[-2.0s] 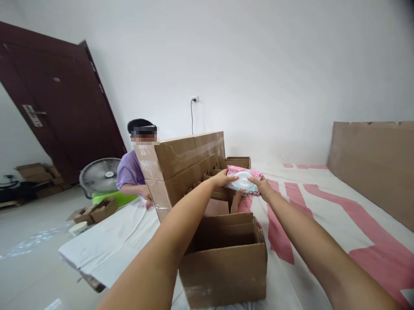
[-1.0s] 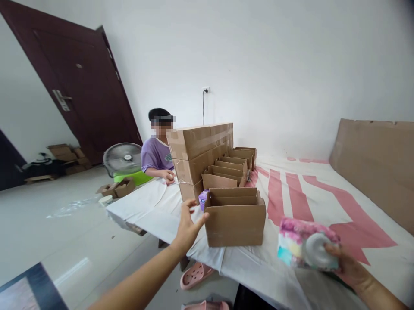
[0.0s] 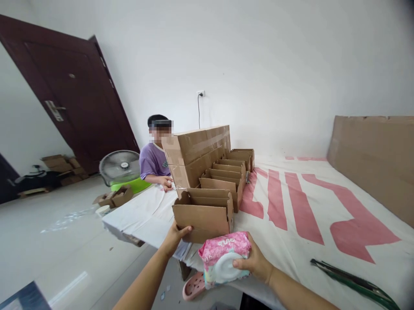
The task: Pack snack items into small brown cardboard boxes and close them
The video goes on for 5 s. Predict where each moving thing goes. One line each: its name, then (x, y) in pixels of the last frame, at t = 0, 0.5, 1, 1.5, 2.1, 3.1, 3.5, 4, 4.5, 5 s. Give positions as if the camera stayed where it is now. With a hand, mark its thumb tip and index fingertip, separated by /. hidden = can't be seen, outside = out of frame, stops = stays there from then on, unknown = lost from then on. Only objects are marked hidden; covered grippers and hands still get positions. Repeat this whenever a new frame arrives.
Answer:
pink wet wipes pack: (225, 259) (226, 258) (226, 256) (227, 254) (228, 251) (228, 252) (228, 251) (228, 251) (228, 249) (228, 247)
small open cardboard box: (203, 217) (207, 214) (210, 212) (214, 210) (215, 208) (220, 202) (222, 199) (225, 195) (226, 192) (228, 190)
left hand: (193, 225)/(188, 216) (195, 222)/(191, 212) (198, 219)/(194, 210) (203, 215)/(190, 202) (215, 225)/(216, 209) (221, 219)/(221, 200) (222, 215)/(223, 197) (223, 210)/(226, 193) (225, 207)/(228, 190) (226, 205)/(229, 186)
right hand: (237, 267)/(236, 238) (238, 267)/(236, 239) (238, 265)/(236, 237) (239, 264)/(239, 230) (239, 263)/(241, 228) (238, 263)/(242, 233) (238, 262)/(240, 236) stops

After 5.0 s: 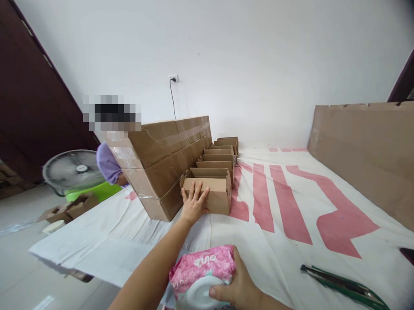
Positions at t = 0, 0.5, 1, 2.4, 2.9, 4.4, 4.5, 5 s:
pink wet wipes pack: (202, 277) (203, 279) (215, 263) (198, 218) (200, 213) (201, 209) stops
left hand: (206, 210)/(209, 188) (205, 208)/(208, 187) (195, 247)/(204, 223) (209, 232)/(187, 211) (210, 223)/(192, 205) (206, 220)/(201, 208) (205, 221)/(202, 209) (206, 222)/(206, 211)
right hand: (214, 299)/(219, 257) (215, 300)/(218, 257) (219, 275)/(228, 246) (223, 262)/(229, 238) (223, 264)/(227, 240) (224, 265)/(225, 245) stops

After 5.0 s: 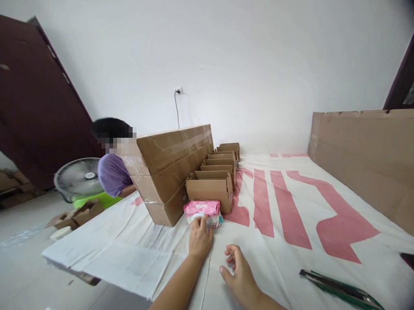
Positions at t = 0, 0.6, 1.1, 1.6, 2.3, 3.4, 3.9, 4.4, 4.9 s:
right hand: (225, 270)/(225, 251) (224, 271)/(225, 253) (225, 272)/(224, 254) (224, 272)/(224, 254) (224, 272)/(224, 254) (224, 272)/(224, 256) (225, 273)/(223, 257) (225, 274)/(223, 264) (207, 306)/(208, 269)

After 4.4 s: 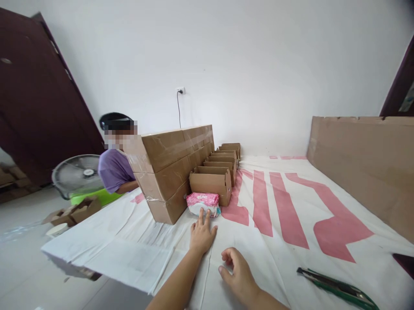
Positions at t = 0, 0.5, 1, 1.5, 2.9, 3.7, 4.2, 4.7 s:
small taped cardboard box: hidden hidden hidden hidden (98, 204) (98, 204) (148, 238) (145, 243)
left hand: (213, 226)/(208, 211) (214, 226)/(209, 211) (215, 235)/(211, 220) (217, 248)/(211, 232) (214, 254)/(211, 236) (216, 252)/(213, 231) (215, 251)/(212, 230) unknown
right hand: (224, 270)/(222, 261) (207, 301)/(208, 265) outside/(210, 277) outside/(205, 295) outside/(203, 296) (162, 259)/(175, 217) (149, 230)/(149, 219) (147, 266)/(153, 224)

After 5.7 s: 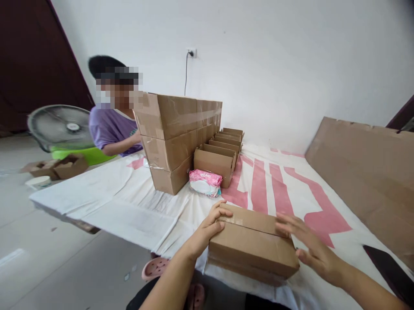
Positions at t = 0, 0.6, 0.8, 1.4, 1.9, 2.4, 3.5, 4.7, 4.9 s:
small taped cardboard box: (252, 244) (251, 244) (251, 247) (249, 248) (250, 246) (250, 246) (243, 252) (250, 242) (251, 242)
green utility knife: hidden (317, 225) (274, 215) (256, 220) (312, 237) (313, 264) (324, 275) stops
left hand: (224, 225)/(231, 216) (225, 224)/(230, 215) (224, 224)/(229, 214) (225, 224)/(229, 215) (225, 222)/(228, 213) (224, 222)/(228, 207) (224, 224)/(228, 207) (225, 218)/(228, 205) (226, 218)/(228, 204)
right hand: (291, 251)/(277, 226) (316, 232)/(310, 218) (286, 217)/(275, 208) (271, 220)/(252, 217) (323, 240)/(306, 230) (312, 256)/(301, 247) (244, 218)/(241, 222) outside outside/(292, 307)

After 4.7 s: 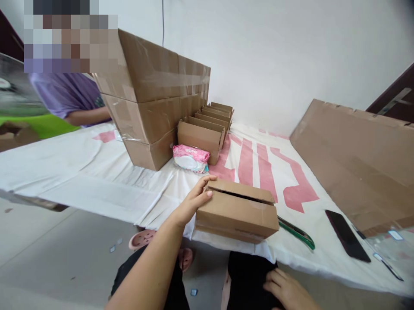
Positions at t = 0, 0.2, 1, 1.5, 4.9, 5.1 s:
small taped cardboard box: (237, 211) (237, 211) (240, 212) (239, 214) (245, 217) (242, 213)
left hand: (213, 191)/(216, 179) (213, 191)/(216, 178) (211, 191)/(216, 176) (213, 194)/(212, 176) (213, 233)/(211, 171) (209, 225)/(207, 168)
right hand: (272, 299)/(263, 289) (272, 262)/(267, 258) (273, 238)/(272, 231) (276, 232)/(280, 221) (227, 215)/(220, 206) (247, 206)/(230, 196)

